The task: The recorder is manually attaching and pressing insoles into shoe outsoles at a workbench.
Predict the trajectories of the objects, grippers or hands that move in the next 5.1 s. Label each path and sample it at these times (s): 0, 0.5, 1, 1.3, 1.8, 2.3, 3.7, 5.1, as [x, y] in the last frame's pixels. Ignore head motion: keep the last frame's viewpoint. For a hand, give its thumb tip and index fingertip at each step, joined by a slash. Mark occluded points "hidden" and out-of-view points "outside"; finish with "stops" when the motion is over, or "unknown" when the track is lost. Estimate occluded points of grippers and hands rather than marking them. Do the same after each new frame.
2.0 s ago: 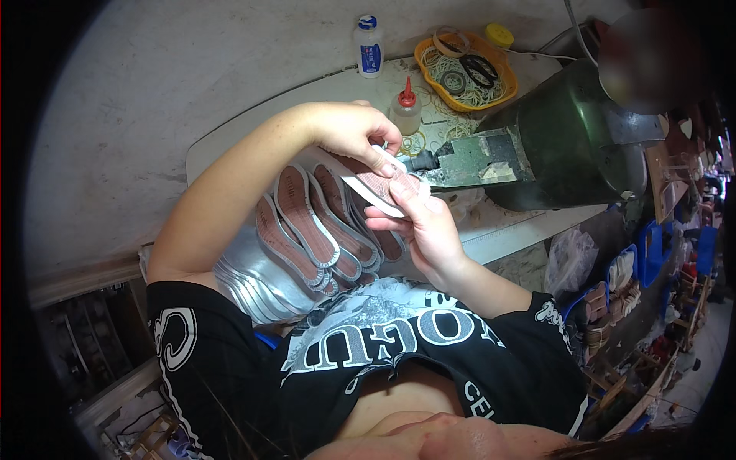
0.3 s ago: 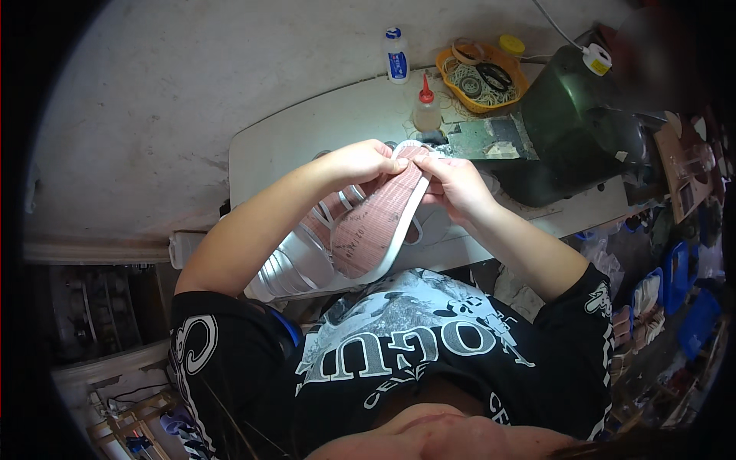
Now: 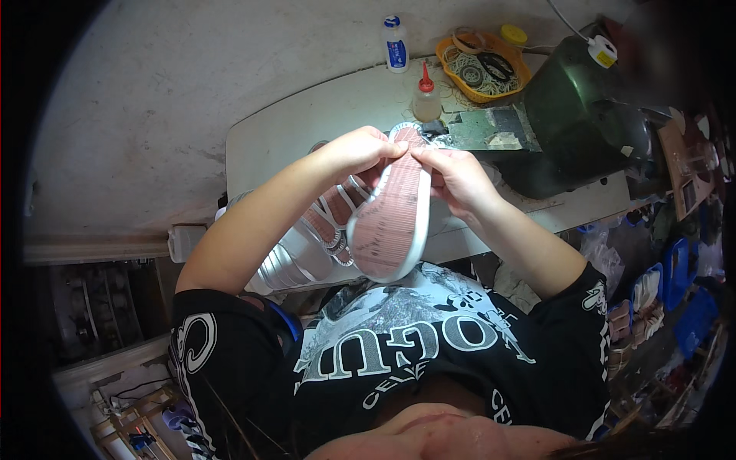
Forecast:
pink insole with silver covering: [393, 205] [416, 170] [403, 153] [396, 147] [381, 152] [389, 194] [361, 187] [343, 169]
pink insole with silver covering: [306, 251] [306, 251] [306, 251] [306, 251] [306, 251] [306, 251] [289, 234] [311, 191]
left hand: [409, 146]/[401, 165] [406, 124]/[381, 148] [403, 136]/[402, 136] [402, 131]/[400, 97] [394, 137]/[372, 128] [402, 155]/[384, 171] [296, 245]/[278, 247] [317, 211]/[304, 217]
right hand: [420, 149]/[411, 159] [422, 194]/[414, 193] [404, 197]/[395, 204] [412, 170]/[399, 176] [425, 149]/[407, 164] [417, 160]/[407, 165] [371, 250]/[400, 255] [323, 265]/[308, 218]

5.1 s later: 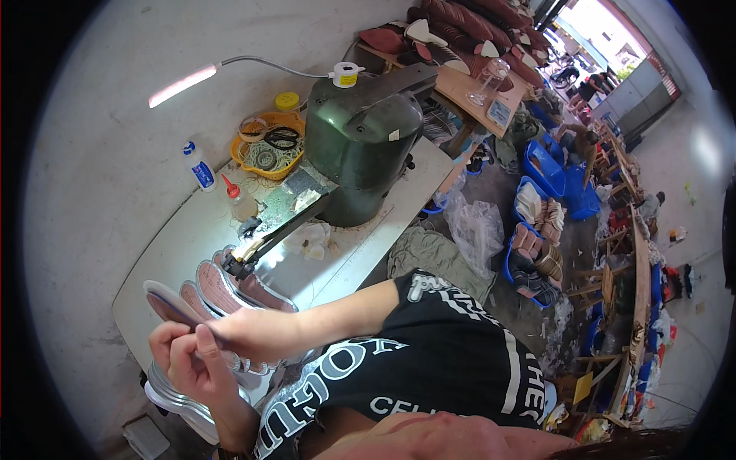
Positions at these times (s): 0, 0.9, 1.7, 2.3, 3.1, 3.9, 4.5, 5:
pink insole with silver covering: [190, 320] [207, 301] [228, 262] [202, 251] [190, 261] [212, 300] [234, 268] [210, 261]
left hand: [203, 334]/[198, 343] [237, 264]/[231, 257] [231, 217]/[228, 221] [241, 246]/[236, 237] [229, 251]/[224, 250] [239, 261]/[240, 277] [240, 237]/[233, 270] [240, 249]/[240, 242]
right hand: [237, 375]/[205, 346] [263, 281]/[274, 290] [288, 270]/[285, 285] [256, 248]/[252, 264] [256, 244]/[251, 264] [249, 242]/[247, 259] [290, 298]/[284, 301] [251, 271]/[249, 281]

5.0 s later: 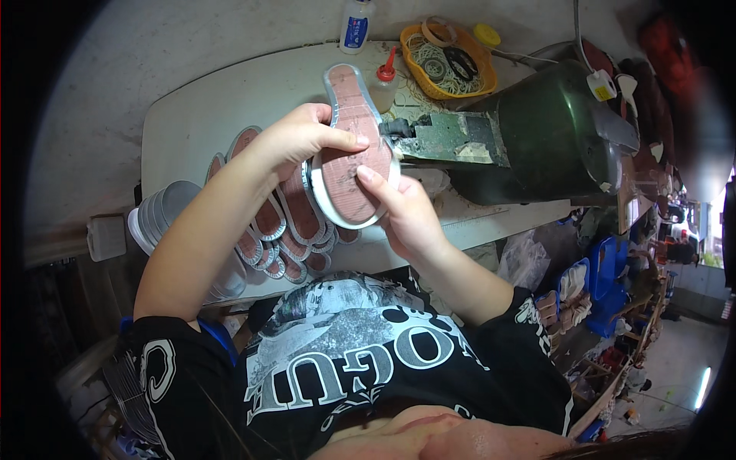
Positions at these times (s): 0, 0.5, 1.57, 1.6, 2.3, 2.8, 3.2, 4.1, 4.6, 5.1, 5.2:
pink insole with silver covering: [354, 147] [349, 135] [347, 196] [351, 196] [373, 156] [297, 204] [292, 235] [271, 209] [314, 180] hidden hidden
pink insole with silver covering: [200, 243] [200, 243] [200, 243] [200, 243] [200, 243] [200, 243] [200, 243] [193, 251] [212, 237] [348, 223] [320, 236]
left hand: [367, 142]/[362, 129] [361, 117]/[361, 98] [358, 147]/[336, 165] [361, 146]/[339, 167] [367, 131]/[338, 149] [269, 190]/[225, 125] [263, 258]/[206, 199] [199, 221]/[179, 212] [188, 242]/[184, 246] [278, 255]/[252, 228] [253, 224]/[246, 177]
right hand: [363, 178]/[347, 184] [370, 163]/[344, 167] [372, 167]/[357, 172] [367, 179]/[356, 176] [408, 197]/[392, 215] [344, 255]/[331, 258] [346, 274]/[338, 277] [317, 261]/[330, 257] [301, 290]/[304, 277] [339, 237]/[320, 218] [329, 267]/[326, 256]

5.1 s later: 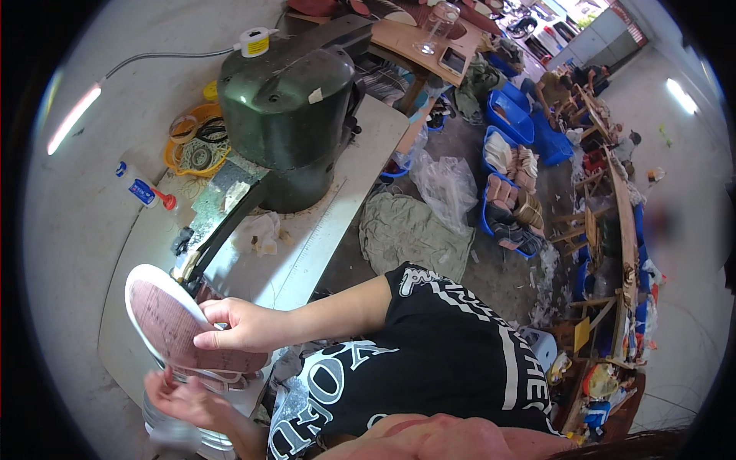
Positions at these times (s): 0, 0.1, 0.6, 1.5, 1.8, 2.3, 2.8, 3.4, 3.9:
pink insole with silver covering: [190, 331] [193, 350] [201, 359] [205, 269] [197, 250] [179, 269] [185, 315] [227, 287] [195, 269]
left hand: [194, 378]/[175, 375] [167, 373]/[152, 351] [168, 346]/[155, 317] [166, 239]/[167, 241] [164, 215]/[162, 232] [182, 264]/[178, 253] [187, 270]/[181, 274] [187, 257]/[195, 291] [170, 249]/[179, 260]
right hand: [198, 342]/[188, 339] [208, 363]/[213, 356] [222, 374]/[224, 368] [243, 298]/[250, 320] [218, 274]/[217, 294] [192, 258]/[194, 274] [189, 248]/[189, 267] [241, 295]/[242, 301] [206, 271]/[206, 281]

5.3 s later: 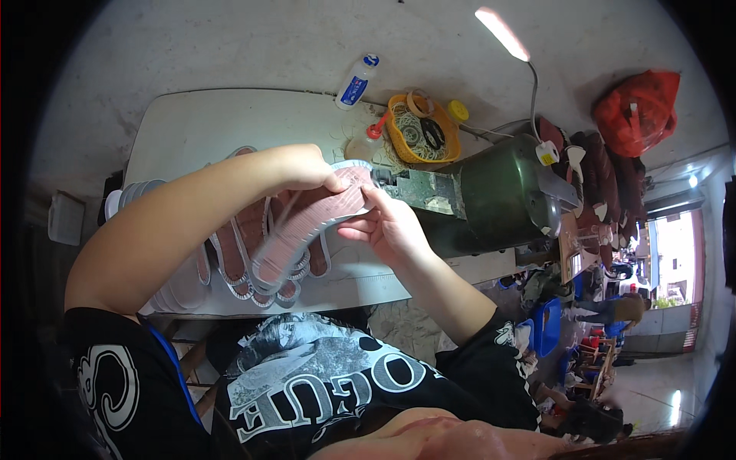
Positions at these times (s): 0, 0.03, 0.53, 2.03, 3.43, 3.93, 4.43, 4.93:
pink insole with silver covering: [311, 222] [315, 222] [360, 218] hidden hidden hidden hidden hidden
pink insole with silver covering: hidden hidden hidden [276, 219] [342, 215] [351, 190] [338, 181] [292, 197]
left hand: [341, 189]/[322, 183] [343, 190]/[324, 187] [356, 195]/[332, 219] [268, 269]/[258, 265] [339, 155]/[337, 155] [349, 136]/[320, 133] [353, 176]/[346, 160] [345, 181]/[324, 181]
right hand: [372, 186]/[348, 193] [371, 188]/[348, 195] [367, 231]/[351, 230] [311, 257]/[278, 242] [360, 254]/[342, 266] [371, 226]/[351, 235] [369, 192]/[342, 197] [373, 181]/[343, 189]

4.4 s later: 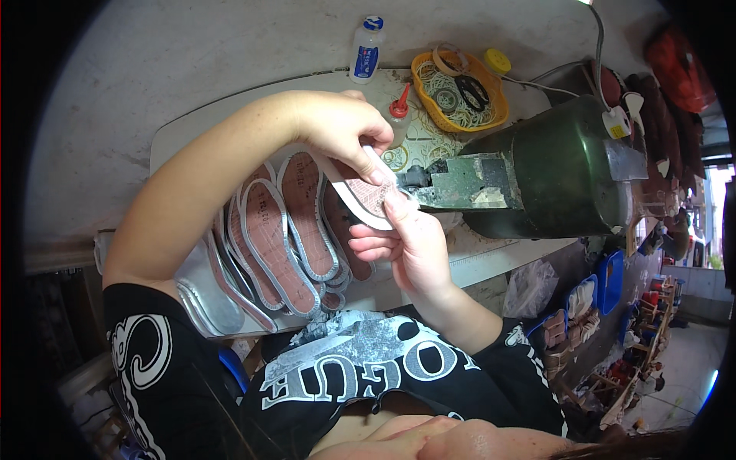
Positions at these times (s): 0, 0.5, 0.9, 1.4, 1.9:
pink insole with silver covering: [361, 186] [314, 217] [368, 260] [380, 210] [366, 192]
left hand: [375, 181]/[366, 157] [368, 187]/[346, 188] [383, 189]/[365, 220] [377, 147]/[350, 167] [382, 183]/[365, 170]
right hand: [396, 198]/[368, 205] [399, 185]/[367, 196] [405, 216]/[392, 229] [392, 253]/[379, 245] [367, 249]/[352, 248]

